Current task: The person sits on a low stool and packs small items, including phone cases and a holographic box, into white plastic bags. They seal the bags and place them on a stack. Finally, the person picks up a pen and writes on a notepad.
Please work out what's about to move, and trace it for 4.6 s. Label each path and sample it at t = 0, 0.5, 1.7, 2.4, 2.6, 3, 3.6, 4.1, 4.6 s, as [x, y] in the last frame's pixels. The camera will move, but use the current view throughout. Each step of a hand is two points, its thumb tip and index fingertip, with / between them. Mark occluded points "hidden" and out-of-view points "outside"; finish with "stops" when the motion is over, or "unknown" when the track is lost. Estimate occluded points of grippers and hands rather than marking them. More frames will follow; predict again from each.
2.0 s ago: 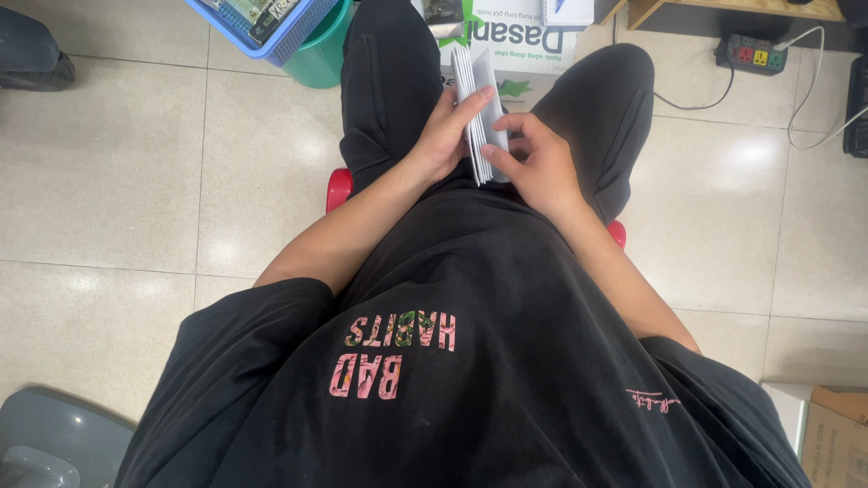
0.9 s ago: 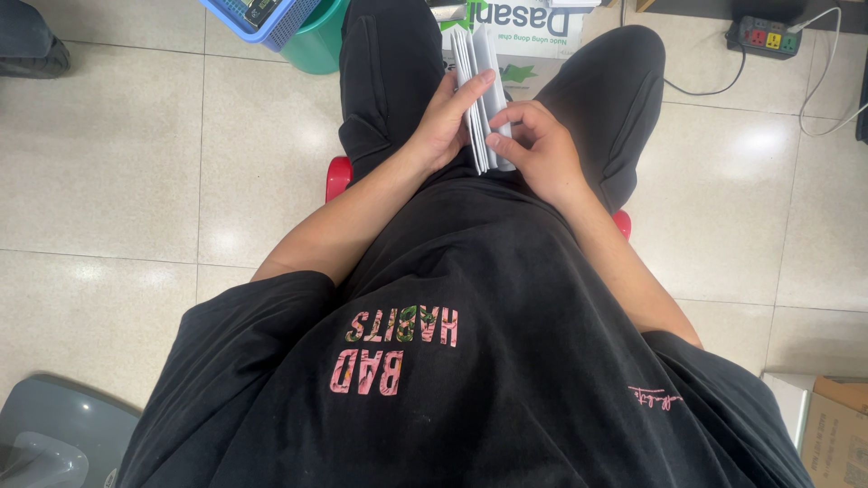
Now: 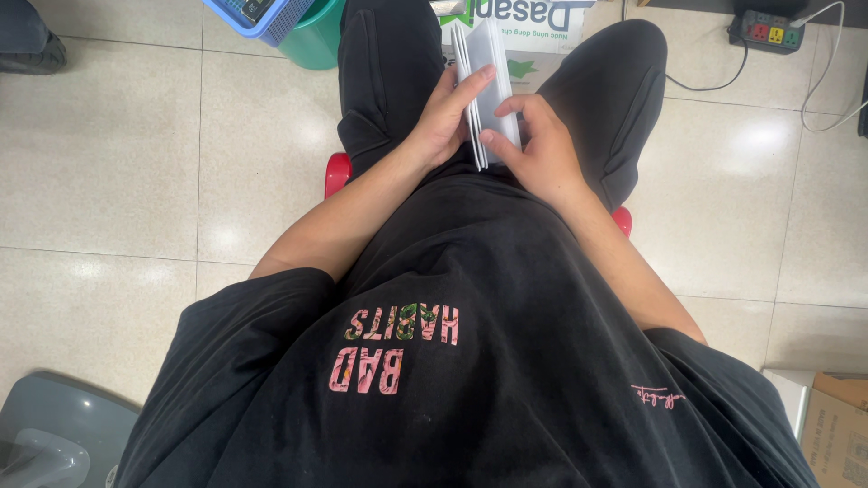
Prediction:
stack of white sleeves: [484, 94] [487, 93] [506, 93] outside outside outside outside outside [555, 10]
holographic screen protector box: [446, 4] [446, 4] [446, 4] outside [435, 6] outside outside [481, 16] [514, 13]
left hand: [493, 76]/[492, 67] [493, 77]/[489, 68] [518, 45]/[513, 60] outside/[432, 1] outside/[438, 2] outside outside outside outside
right hand: [489, 143]/[503, 125] [493, 132]/[502, 124] [506, 102]/[530, 66] outside outside outside outside outside [569, 8]/[560, 7]

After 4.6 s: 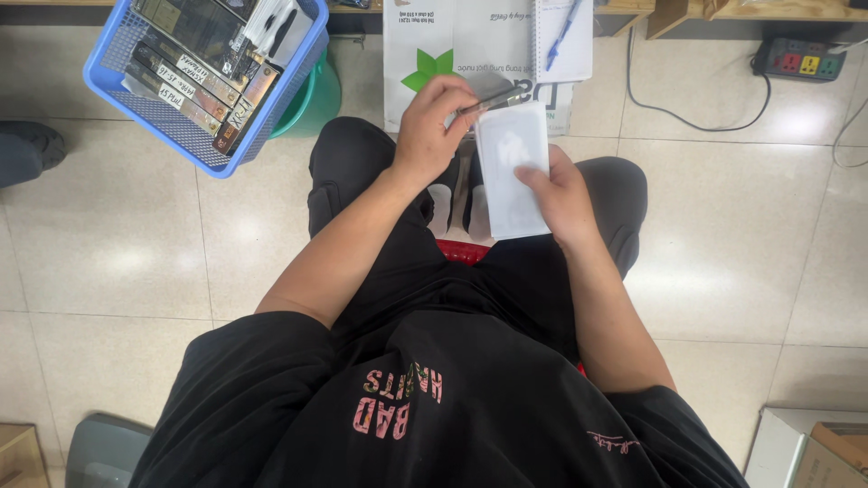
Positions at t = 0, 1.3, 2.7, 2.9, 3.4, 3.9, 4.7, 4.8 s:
stack of white sleeves: [515, 171] [480, 177] [568, 117] [583, 129] [520, 167] stops
holographic screen protector box: [494, 100] [485, 65] [511, 75] [515, 99] [466, 90] [482, 93] [494, 93] [495, 77]
left hand: [481, 116]/[477, 118] [448, 105]/[443, 111] [476, 145]/[475, 153] [462, 129]/[465, 132] [448, 116]/[448, 115] [463, 127]/[463, 132] [474, 132]/[470, 141] [480, 130]/[482, 141]
right hand: [527, 176]/[523, 161] [491, 194]/[495, 167] [579, 145]/[553, 123] [597, 141]/[573, 109] [532, 171]/[529, 148] [523, 175]/[519, 153] stops

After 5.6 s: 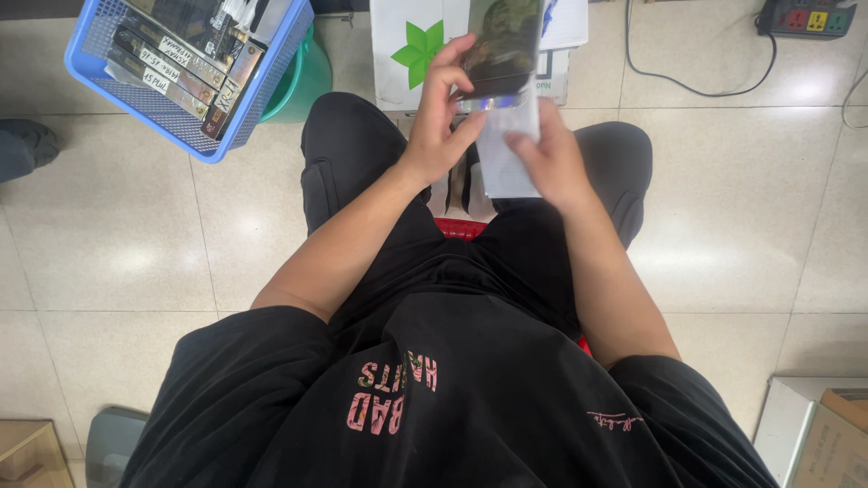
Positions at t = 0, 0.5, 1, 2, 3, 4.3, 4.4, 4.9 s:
stack of white sleeves: [510, 146] [477, 148] [497, 171] [489, 132] [453, 175] [457, 178] [454, 184] [454, 237]
holographic screen protector box: [503, 41] [442, 65] [453, 82] [437, 73] [454, 107] [450, 124] [445, 134] [430, 212]
left hand: [486, 117]/[474, 99] [463, 78]/[444, 79] [482, 101]/[460, 109] [413, 59]/[446, 58] [426, 60]/[460, 66] [429, 83]/[457, 92] [424, 95]/[453, 107] [406, 168]/[442, 196]
right hand: [517, 142]/[521, 116] [489, 174]/[492, 143] [497, 167]/[510, 148] [495, 154]/[501, 133] [462, 190]/[486, 130] [459, 188]/[474, 158] [457, 193]/[471, 171] [441, 258]/[458, 225]

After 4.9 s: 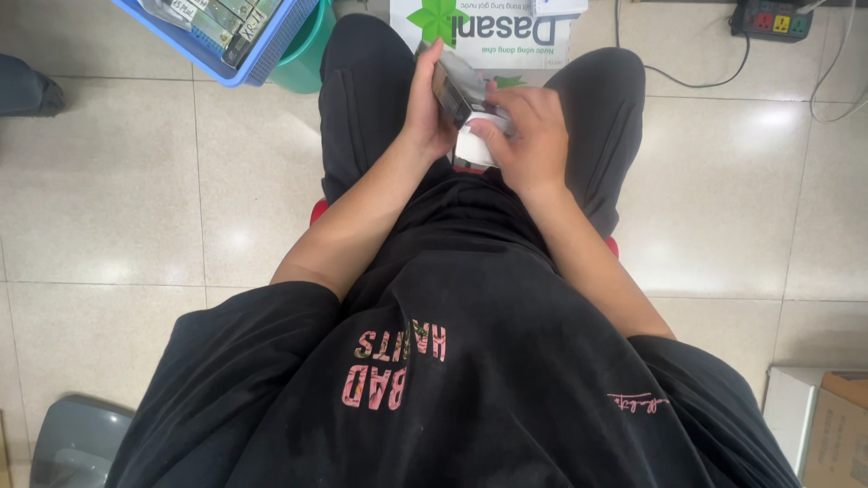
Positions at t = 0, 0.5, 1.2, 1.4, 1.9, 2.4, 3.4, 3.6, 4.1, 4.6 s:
holographic screen protector box: [462, 91] [451, 124] [474, 129] [485, 123] [509, 143] [510, 156] [506, 134] [520, 185] [507, 231] [517, 230]
left hand: [442, 46]/[473, 81] [409, 82]/[455, 90] [437, 105]/[460, 116] [445, 103]/[473, 121] [459, 113]/[470, 119] [463, 121]/[470, 130] [455, 132]/[462, 122] [484, 227]/[491, 194] [491, 248]/[491, 226] [485, 242]/[484, 232]
right hand: [473, 130]/[488, 107] [476, 166]/[479, 133] [523, 140]/[514, 129] [541, 142]/[533, 123] [559, 193]/[556, 187] [538, 172]/[559, 148] [589, 143]/[588, 122] [548, 203]/[561, 162] [516, 253]/[532, 236] [528, 247]/[558, 221]

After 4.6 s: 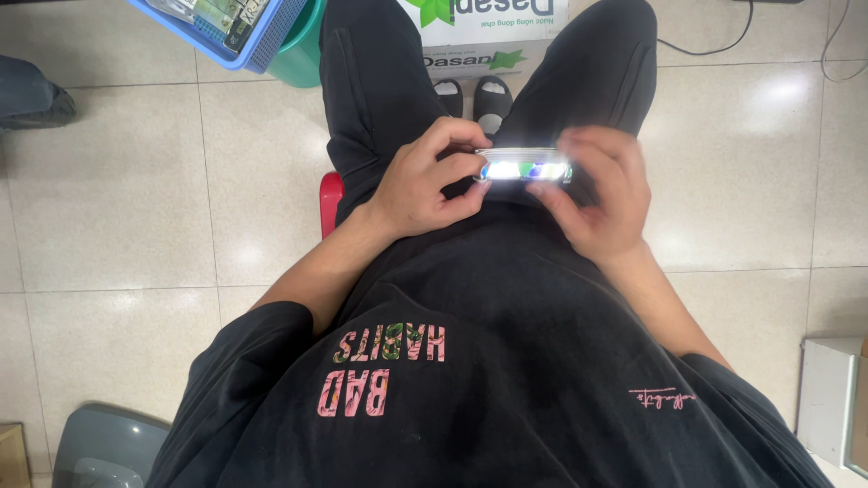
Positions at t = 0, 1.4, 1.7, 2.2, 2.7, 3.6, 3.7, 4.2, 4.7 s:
holographic screen protector box: [523, 169] [499, 179] [497, 176] [498, 177] [498, 172] [512, 72] [533, 17] outside outside
left hand: [492, 188]/[490, 175] [498, 209]/[502, 190] [488, 225]/[499, 211] [487, 218]/[498, 206] [485, 202]/[490, 179] [510, 95]/[481, 22] [495, 81]/[477, 57] outside outside
right hand: [536, 185]/[565, 152] [521, 208]/[521, 190] [523, 231]/[522, 224] [521, 219]/[524, 215] [527, 203]/[529, 199] [529, 62]/[556, 37] outside [484, 5]/[495, 15] [462, 91]/[464, 91]

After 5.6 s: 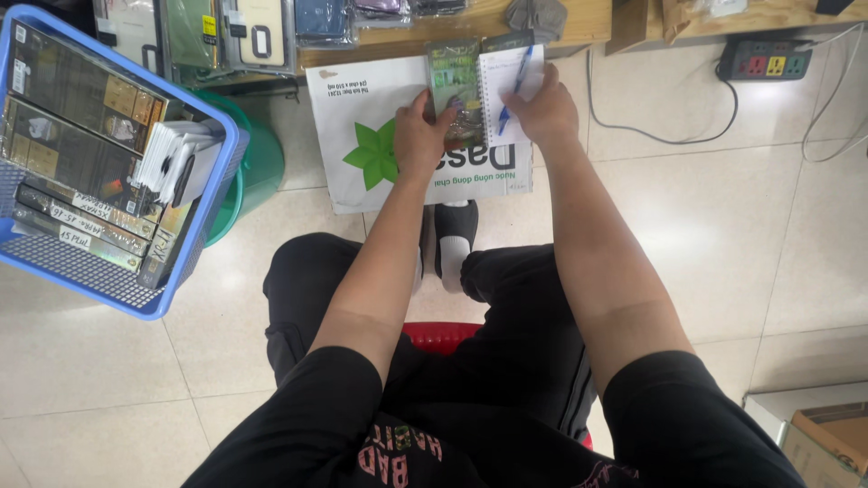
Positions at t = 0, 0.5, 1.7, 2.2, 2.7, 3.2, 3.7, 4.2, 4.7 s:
white spiral notepad: [513, 95] [505, 103] [539, 321] [527, 314] [541, 319] [535, 332] [532, 334] [536, 340] [538, 340]
blue ballpoint pen: [515, 88] [518, 83] outside [566, 375] [645, 486] [607, 398] [574, 382] [597, 413] [598, 418]
left hand: [459, 109]/[432, 90] [504, 114]/[490, 116] [528, 460]/[538, 413] [529, 462]/[532, 418] [533, 486]/[543, 425] [525, 469]/[526, 445] [519, 476]/[522, 441] outside/[519, 449] outside/[524, 452]
right hand: [502, 93]/[550, 68] [529, 113]/[532, 103] outside [530, 461]/[533, 464] outside outside/[568, 469] [529, 439]/[541, 462] outside/[549, 486] outside

